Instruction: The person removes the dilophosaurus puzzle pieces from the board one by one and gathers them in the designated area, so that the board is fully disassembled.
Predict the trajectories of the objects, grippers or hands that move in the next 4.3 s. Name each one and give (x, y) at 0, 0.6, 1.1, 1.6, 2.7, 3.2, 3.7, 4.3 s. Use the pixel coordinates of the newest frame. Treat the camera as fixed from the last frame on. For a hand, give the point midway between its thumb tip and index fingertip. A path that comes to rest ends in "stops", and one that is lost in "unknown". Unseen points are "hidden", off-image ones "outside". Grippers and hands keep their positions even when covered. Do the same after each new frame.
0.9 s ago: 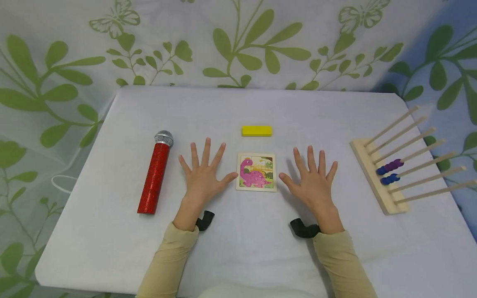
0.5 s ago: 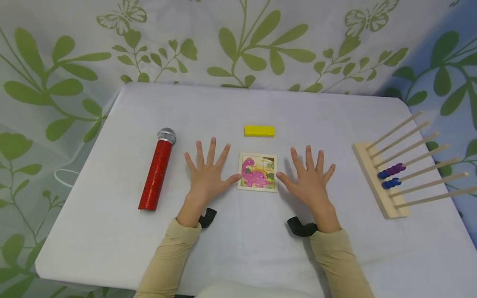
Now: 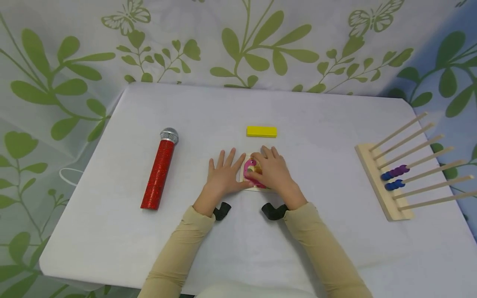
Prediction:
puzzle piece with pink dinosaur head: (250, 163) (249, 163) (251, 162) (275, 160) (299, 154) stops
right hand: (253, 165) (252, 168) (253, 165) (280, 159) (300, 156) (273, 163) (267, 166) (268, 163)

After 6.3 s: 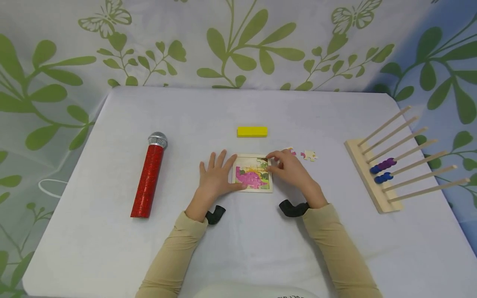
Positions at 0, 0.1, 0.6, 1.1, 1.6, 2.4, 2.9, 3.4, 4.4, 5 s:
puzzle corner piece with tree: (262, 163) (262, 163) (262, 164) (311, 155) (326, 158) stops
pink and green dinosaur neck puzzle piece: (241, 172) (241, 172) (241, 172) (241, 172) (241, 172) (241, 172) (241, 171) (243, 172) (277, 166) (293, 168)
right hand: (272, 164) (269, 165) (268, 165) (317, 156) (331, 155) (249, 174) (249, 171) (254, 169) (282, 167) (292, 165)

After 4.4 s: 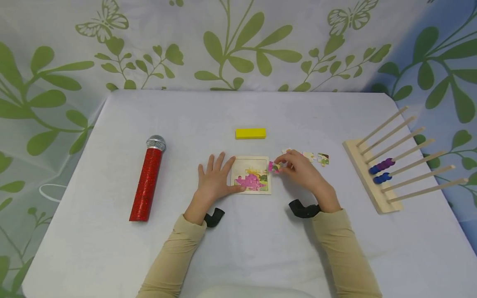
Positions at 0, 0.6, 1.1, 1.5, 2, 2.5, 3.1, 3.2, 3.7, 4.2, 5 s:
pink and green dinosaur neck puzzle piece: (275, 167) (291, 169) stops
pink and yellow puzzle piece: (250, 175) (250, 175) (250, 175) (251, 174) (253, 174) (302, 171) (307, 173) stops
right hand: (280, 169) (290, 166) (256, 175) (256, 175) (259, 172) (309, 170) (292, 171) (278, 176) (268, 179) stops

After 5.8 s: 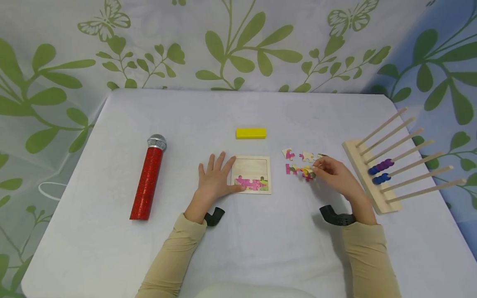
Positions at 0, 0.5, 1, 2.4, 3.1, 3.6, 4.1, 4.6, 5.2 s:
green and yellow puzzle piece: (309, 172) (325, 176) stops
pink puzzle piece with green corner: (240, 182) (240, 182) (241, 184) (286, 182) (289, 182) stops
pink dinosaur legs puzzle piece: (252, 185) (252, 185) (252, 185) (252, 185) (252, 185) (252, 184) (252, 185) (304, 186) hidden
right hand: (316, 169) (332, 170) (257, 182) (289, 183) (266, 183) (258, 188) (262, 184) (312, 187) (288, 182)

